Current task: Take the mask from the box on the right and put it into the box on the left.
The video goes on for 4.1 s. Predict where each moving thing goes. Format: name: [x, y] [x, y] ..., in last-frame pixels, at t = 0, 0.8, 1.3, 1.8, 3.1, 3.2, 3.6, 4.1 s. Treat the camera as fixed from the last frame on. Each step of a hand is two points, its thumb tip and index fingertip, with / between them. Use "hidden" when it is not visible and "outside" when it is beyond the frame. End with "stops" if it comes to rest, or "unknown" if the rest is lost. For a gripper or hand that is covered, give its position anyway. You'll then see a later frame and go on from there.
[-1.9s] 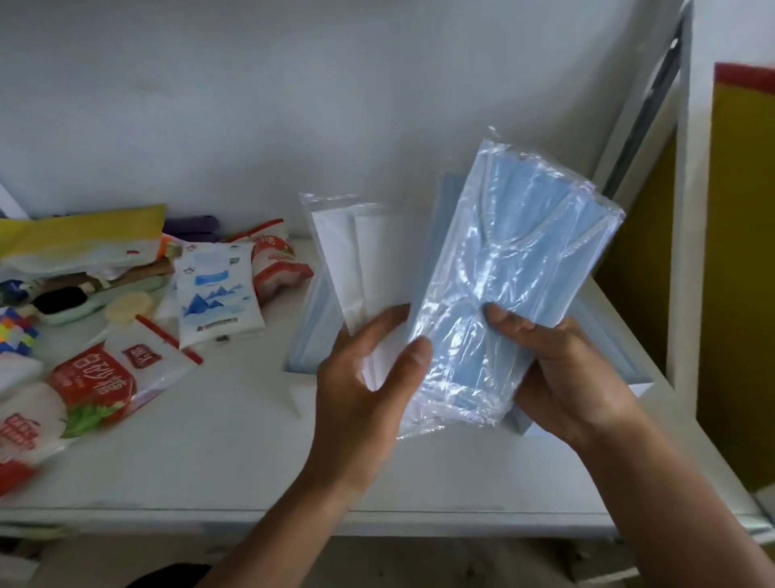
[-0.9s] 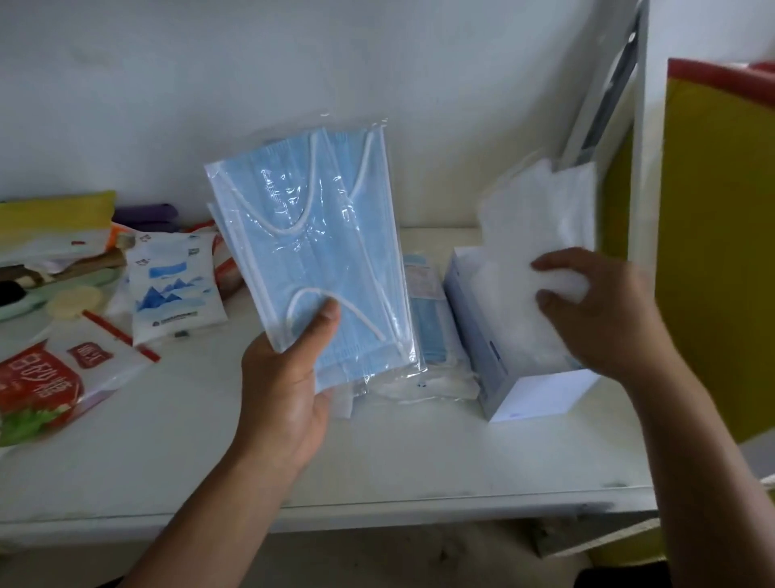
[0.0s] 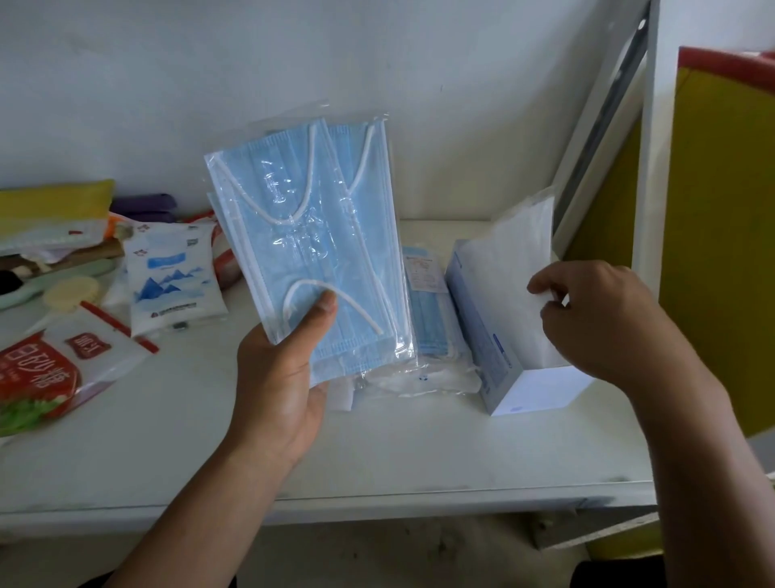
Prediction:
bunch of wrapped blue masks: [315, 249] [316, 250] [329, 254] [408, 314] [354, 266] [330, 271] [336, 272] [343, 282]
bunch of wrapped white masks: [518, 285] [505, 298] [513, 308] stops
left hand: [337, 302]/[335, 281] [337, 302]/[333, 282] [356, 314]/[331, 285] [410, 377]/[419, 350] [287, 317]/[269, 328] [299, 311]/[280, 319] [319, 315]/[290, 316] [323, 334]/[298, 324]
right hand: [557, 302]/[528, 277] [528, 291]/[526, 262] [424, 282]/[426, 267] [382, 331]/[363, 307] [375, 281]/[397, 279] [361, 284]/[372, 282] [334, 306]/[346, 290] [342, 290]/[360, 283]

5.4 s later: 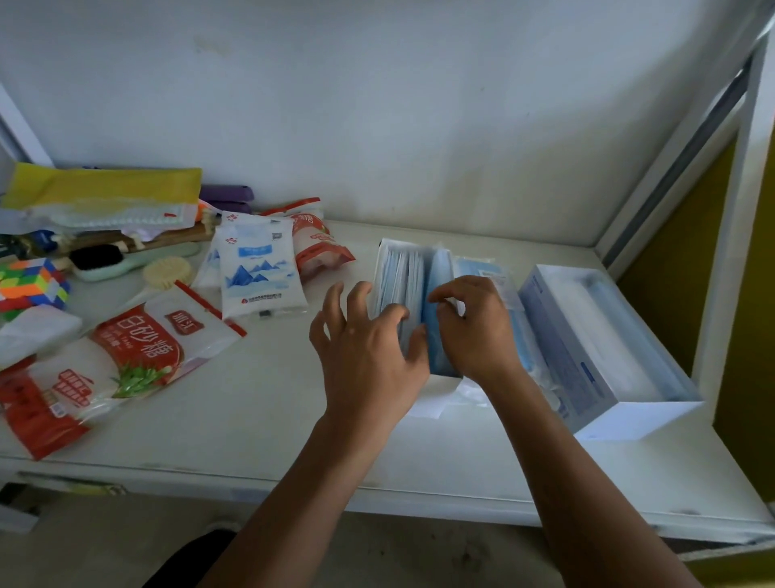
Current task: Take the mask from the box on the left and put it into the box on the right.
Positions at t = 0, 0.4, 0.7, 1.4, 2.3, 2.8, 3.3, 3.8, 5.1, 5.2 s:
single wrapped blue mask: hidden hidden [408, 288] [535, 266] [547, 274] [435, 292] [438, 283] [444, 295] hidden hidden
stack of wrapped white masks: hidden hidden [405, 279] [488, 223] [396, 206] [333, 213] [334, 210] [323, 213] [545, 260] [561, 264]
pair of wrapped blue masks: hidden hidden [398, 276] [432, 222] [259, 189] [211, 205] [219, 204] [216, 206] [393, 224] [409, 227]
single wrapped white mask: hidden hidden hidden [400, 226] [214, 214] [174, 225] [180, 220] [179, 218] [333, 228] [347, 230]
left hand: [415, 332]/[399, 322] [413, 328]/[388, 331] [390, 311]/[381, 325] [475, 319]/[472, 293] [348, 267]/[332, 253] [311, 264]/[297, 253] [313, 260]/[300, 250] [312, 260]/[287, 252] [463, 315]/[451, 295] [481, 320]/[470, 311]
right hand: [443, 303]/[430, 295] [434, 317]/[434, 300] [435, 317]/[434, 301] [501, 301]/[503, 271] [562, 270]/[562, 281] [443, 301]/[450, 293] [450, 270]/[459, 277] [450, 257]/[472, 266] [530, 307]/[518, 296] [536, 303]/[534, 303]

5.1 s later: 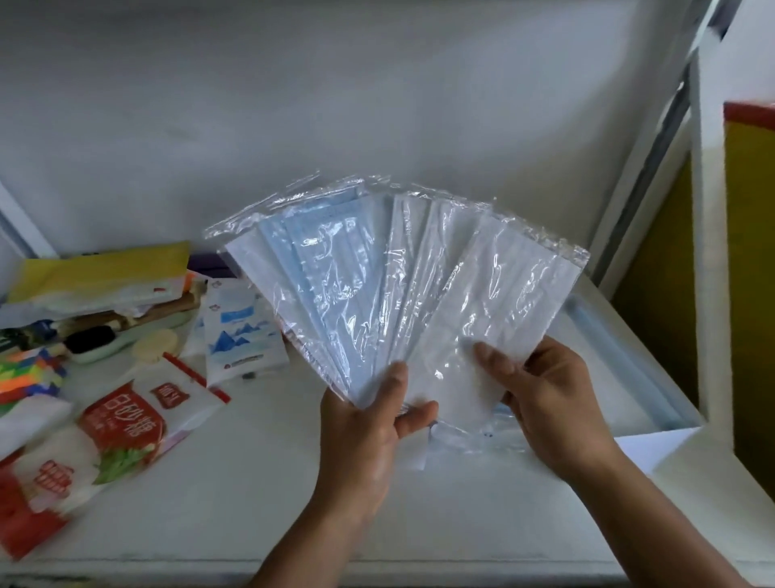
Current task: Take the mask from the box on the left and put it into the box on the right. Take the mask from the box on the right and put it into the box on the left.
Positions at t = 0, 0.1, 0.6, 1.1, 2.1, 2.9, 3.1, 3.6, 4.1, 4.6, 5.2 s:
stack of wrapped white masks: [472, 309] [486, 312] [514, 325] [509, 331] [595, 346] [590, 374] stops
pair of wrapped blue masks: [337, 285] [351, 287] [361, 304] [403, 310] [360, 305] [461, 338] [490, 347] [501, 340] [519, 337] [498, 345] [418, 302]
single wrapped white mask: [276, 297] [288, 298] [289, 314] [336, 308] [281, 308] [382, 308] [400, 316] [359, 305] [388, 309] [438, 293] [653, 305]
left hand: [416, 366]/[404, 347] [435, 369]/[421, 363] [428, 383]/[415, 365] [463, 392]/[434, 365] [396, 367]/[383, 342] [469, 405]/[449, 367] [457, 387]/[471, 375] [433, 373]/[428, 371] [416, 374]/[428, 363] [485, 405]/[475, 396] [390, 365]/[399, 357]
right hand: [483, 350]/[476, 338] [491, 345]/[491, 345] [509, 355]/[509, 337] [481, 356]/[490, 331] [626, 371]/[617, 362] [512, 335]/[509, 333] [492, 356]/[502, 351] [507, 350]/[502, 358] [517, 345]/[509, 333] [491, 360]/[472, 350] [649, 334]/[635, 303]

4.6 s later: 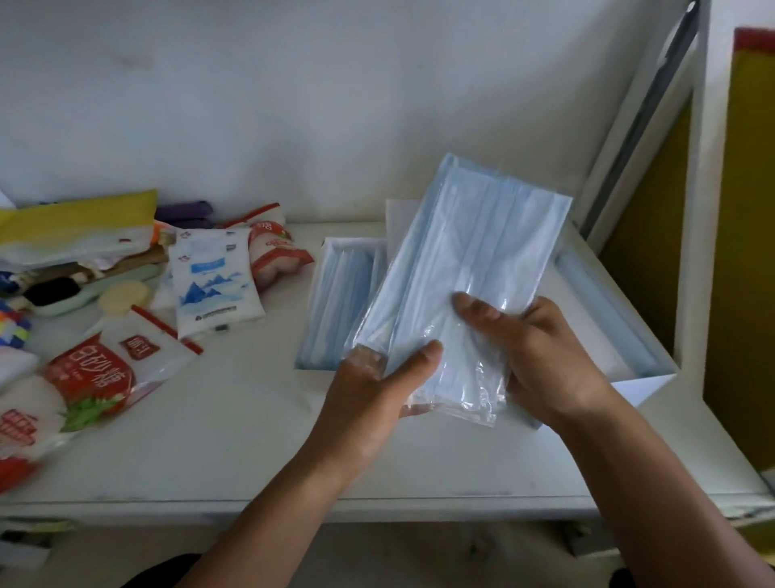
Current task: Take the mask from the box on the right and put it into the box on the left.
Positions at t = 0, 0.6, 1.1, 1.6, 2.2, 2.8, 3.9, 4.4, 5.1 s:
pair of wrapped blue masks: [466, 285] [381, 240] [389, 243] [463, 284] [322, 243] [371, 278] [377, 298] stops
single wrapped white mask: [403, 230] [634, 246] [570, 309] hidden hidden hidden hidden hidden hidden
left hand: [448, 346]/[443, 340] [354, 309]/[361, 298] [367, 312]/[366, 312] [421, 328]/[413, 350] [316, 283]/[299, 277] [334, 312]/[336, 323] [367, 341]/[368, 332] [358, 334]/[328, 306] [321, 307]/[315, 310]
right hand: [458, 301]/[441, 293] [627, 277]/[616, 244] [578, 314]/[565, 302] [451, 300]/[447, 285] [482, 271]/[477, 284] [458, 295]/[450, 302] [385, 344]/[370, 308] [383, 339]/[378, 317] [387, 340]/[380, 316]

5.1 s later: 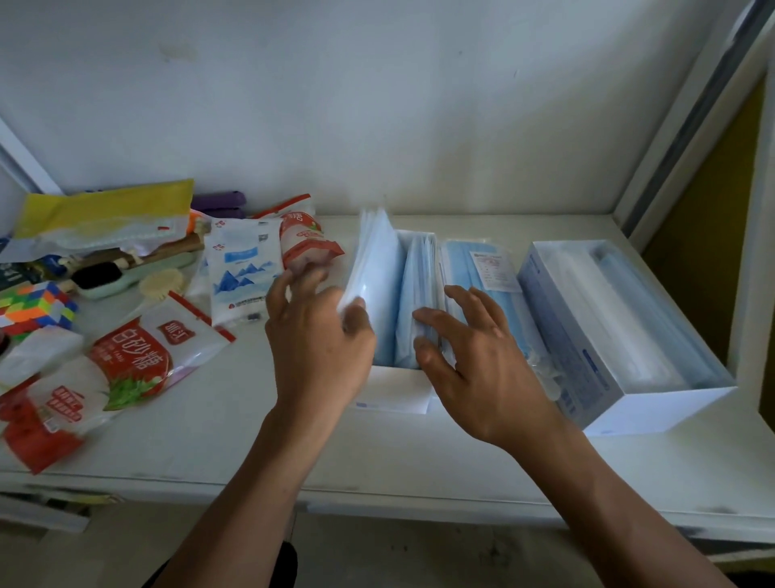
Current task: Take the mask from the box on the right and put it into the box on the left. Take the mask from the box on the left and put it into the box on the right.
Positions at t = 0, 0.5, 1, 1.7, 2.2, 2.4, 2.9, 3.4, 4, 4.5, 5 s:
wrapped pale blue masks: [383, 285] [529, 258] [545, 261] [724, 166] [650, 193] [593, 226] hidden hidden hidden hidden [516, 279]
three wrapped white masks: [369, 261] [441, 218] [433, 231] [414, 236] [442, 246] [480, 234] [487, 243] [526, 286] [521, 300] [550, 278] [753, 194]
wrapped bright blue mask: hidden [411, 206] [356, 231] [277, 236] [299, 240] [316, 219] [309, 220] [364, 238] [354, 244] [404, 252] [369, 250]
left hand: [355, 301]/[348, 303] [444, 319]/[437, 293] [450, 320]/[452, 290] [391, 300]/[390, 277] [412, 309]/[404, 282] [440, 307]/[446, 291] [447, 314]/[439, 286] [447, 313]/[445, 310] [452, 320]/[443, 305] [487, 346]/[476, 338] [436, 312]/[433, 295]
right hand: [422, 336]/[414, 312] [484, 297]/[487, 273] [514, 286]/[517, 287] [719, 216]/[725, 259] [648, 230]/[645, 265] [560, 264]/[549, 284] [566, 264]/[546, 241] [521, 291]/[521, 276] [511, 304]/[513, 284] [532, 288]/[520, 275] [706, 227]/[701, 249]

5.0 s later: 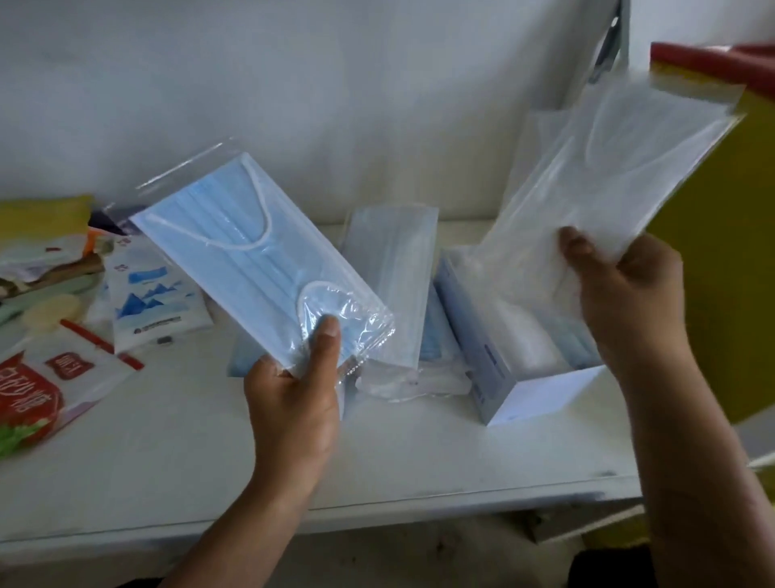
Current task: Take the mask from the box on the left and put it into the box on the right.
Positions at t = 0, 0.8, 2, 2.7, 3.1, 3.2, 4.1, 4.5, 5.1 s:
wrapped pale blue masks: [390, 281] [390, 281] [390, 281] [391, 304] [267, 242] [255, 256] [300, 302] [299, 291] [299, 291]
three wrapped white masks: [593, 200] [500, 284] [497, 305] [483, 314] stops
wrapped bright blue mask: [260, 264] [267, 263] [264, 264] [394, 308] [227, 225] [224, 239] [292, 303] [290, 295] [290, 295]
left hand: [332, 322]/[333, 305] [333, 321]/[330, 302] [332, 324]/[333, 301] [410, 363]/[369, 315] [242, 282]/[194, 254] [240, 285]/[187, 258] [275, 327]/[277, 332] [317, 346]/[325, 343] [304, 352]/[307, 355]
right hand: [566, 229]/[564, 249] [497, 307]/[518, 311] [492, 295]/[492, 292] [386, 346]/[385, 307] [424, 298]/[418, 287] [420, 303]/[412, 295] [385, 340]/[378, 328] [340, 345]/[324, 302] [316, 345]/[311, 317]

